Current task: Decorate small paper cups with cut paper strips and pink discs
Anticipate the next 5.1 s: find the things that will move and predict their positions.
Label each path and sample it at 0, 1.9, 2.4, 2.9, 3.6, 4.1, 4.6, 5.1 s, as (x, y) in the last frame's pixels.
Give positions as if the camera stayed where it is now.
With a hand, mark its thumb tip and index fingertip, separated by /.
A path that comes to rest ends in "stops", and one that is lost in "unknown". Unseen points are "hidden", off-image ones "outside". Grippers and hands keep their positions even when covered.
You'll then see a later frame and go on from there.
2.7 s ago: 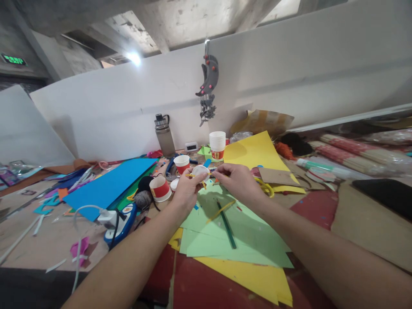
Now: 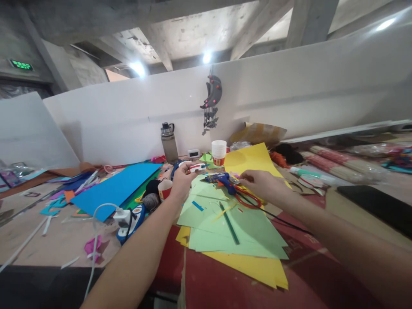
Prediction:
round paper cup base with pink disc and strips: (195, 167) (194, 164) (198, 163) (194, 165) (220, 182) (228, 178) (223, 175) (199, 160)
blue hot glue gun: (222, 180) hidden (330, 203) (348, 208) stops
scissors with red and yellow handles: (240, 194) (240, 194) (240, 194) (241, 185) (254, 169) (261, 166) (262, 164) (262, 170)
left hand: (202, 170)/(197, 165) (201, 165)/(195, 161) (202, 167)/(197, 162) (200, 169)/(197, 166) (218, 182)/(220, 183) (214, 177)/(210, 164) (220, 175)/(217, 176) (194, 160)/(195, 162)

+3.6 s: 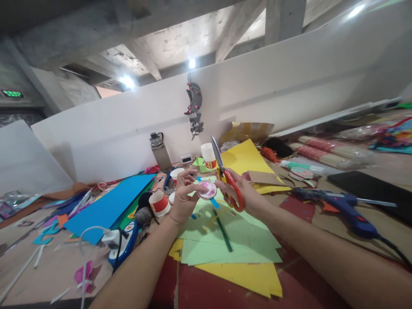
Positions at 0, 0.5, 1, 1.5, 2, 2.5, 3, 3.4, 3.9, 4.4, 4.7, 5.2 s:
round paper cup base with pink disc and strips: (207, 190) (215, 185) (210, 182) (186, 170) (180, 168) (184, 170) (185, 171) (187, 171) (187, 171) (187, 171) (186, 170) (179, 168)
scissors with red and yellow handles: (226, 179) (234, 174) (235, 171) (233, 180) (225, 193) (225, 191) (225, 191) (225, 190) (225, 189) (225, 189) (229, 184) (223, 189)
left hand: (205, 190)/(207, 190) (202, 185)/(198, 172) (206, 183)/(205, 183) (181, 170)/(182, 171) (176, 170)/(178, 169) (180, 172)/(181, 173) (180, 172)/(182, 174) (182, 172)/(183, 174) (182, 173)/(183, 173) (182, 172)/(184, 173) (179, 171)/(182, 172) (171, 168)/(175, 173)
right hand: (215, 183)/(218, 176) (220, 180)/(223, 173) (221, 175)/(224, 168) (222, 179)/(222, 185) (213, 194)/(223, 209) (215, 190)/(221, 209) (215, 189)/(220, 205) (216, 189)/(222, 207) (216, 189)/(218, 203) (217, 190)/(217, 203) (219, 184)/(225, 198) (215, 193)/(226, 204)

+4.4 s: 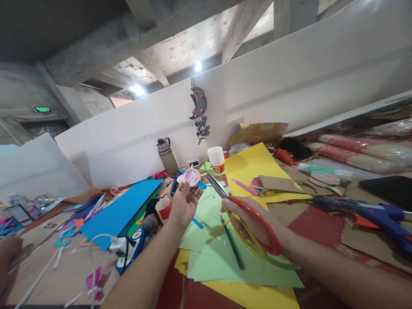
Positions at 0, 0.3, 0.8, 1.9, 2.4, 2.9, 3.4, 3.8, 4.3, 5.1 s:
round paper cup base with pink disc and strips: (192, 178) (191, 177) (184, 175) (185, 175) (185, 176) (187, 176) (194, 181) (210, 189) (219, 193) (210, 192)
scissors with red and yellow handles: (230, 202) (233, 196) (230, 201) (229, 204) (229, 204) (229, 201) (229, 199) (245, 183) stops
left hand: (187, 179)/(189, 180) (185, 178)/(187, 179) (176, 175)/(180, 179) (177, 175)/(182, 179) (177, 175)/(182, 180) (181, 176)/(183, 179) (198, 184)/(191, 180) (216, 196)/(208, 190) (214, 196)/(215, 189) (203, 189)/(208, 190)
right hand: (223, 199)/(225, 213) (225, 193)/(233, 208) (221, 202)/(234, 214) (220, 205)/(234, 217) (220, 206)/(233, 216) (222, 203)/(234, 214) (223, 195)/(231, 208) (224, 190)/(233, 183) (224, 193)/(235, 185) (235, 182)/(234, 184)

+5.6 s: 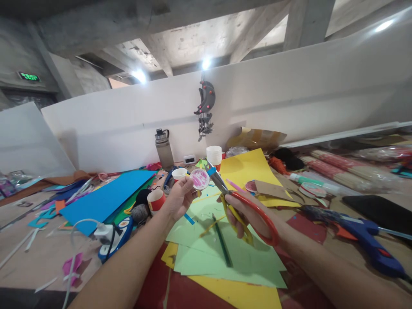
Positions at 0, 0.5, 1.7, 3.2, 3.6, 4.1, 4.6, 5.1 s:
round paper cup base with pink disc and strips: (200, 179) (202, 181) (202, 181) (201, 180) (198, 178) (186, 170) (199, 179) (204, 188)
scissors with red and yellow handles: (230, 197) (228, 198) (228, 198) (231, 199) (235, 198) (241, 202) (244, 215) (244, 215)
left hand: (193, 178)/(196, 179) (196, 181)/(198, 181) (196, 180)/(199, 180) (203, 187)/(199, 179) (200, 184)/(195, 176) (189, 175)/(185, 169) (205, 189)/(196, 178) (200, 182)/(205, 185)
right hand: (225, 195)/(225, 209) (224, 195)/(220, 206) (225, 195)/(225, 211) (229, 203)/(231, 197) (238, 207)/(239, 199) (243, 206)/(246, 201) (206, 181)/(204, 179) (207, 187)/(206, 189)

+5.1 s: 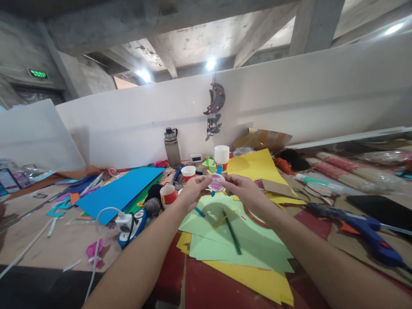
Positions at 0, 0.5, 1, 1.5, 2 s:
round paper cup base with pink disc and strips: (216, 182) (199, 172) (193, 166) (197, 170) (202, 177)
thin yellow paper strip: (221, 192) (221, 192) (196, 197) (213, 180) (240, 182)
left hand: (213, 177)/(216, 180) (198, 167)/(197, 169) (191, 164)/(190, 165) (191, 164)/(193, 164) (198, 171)/(201, 171)
right hand: (220, 181)/(217, 184) (213, 187)/(211, 190) (204, 200)/(202, 199) (217, 181)/(214, 182) (230, 173)/(227, 174)

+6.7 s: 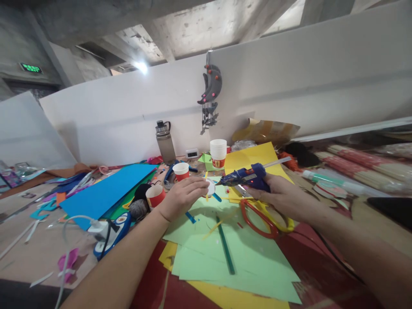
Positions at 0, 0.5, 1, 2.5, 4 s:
round paper cup base with pink disc and strips: (209, 187) (209, 186) (208, 185) (186, 167) (191, 176)
blue hot glue gun: hidden (252, 175) (254, 173) hidden (360, 234)
left hand: (202, 195)/(211, 192) (204, 194)/(211, 192) (202, 193)/(209, 191) (189, 169)/(186, 165) (190, 174)/(190, 172)

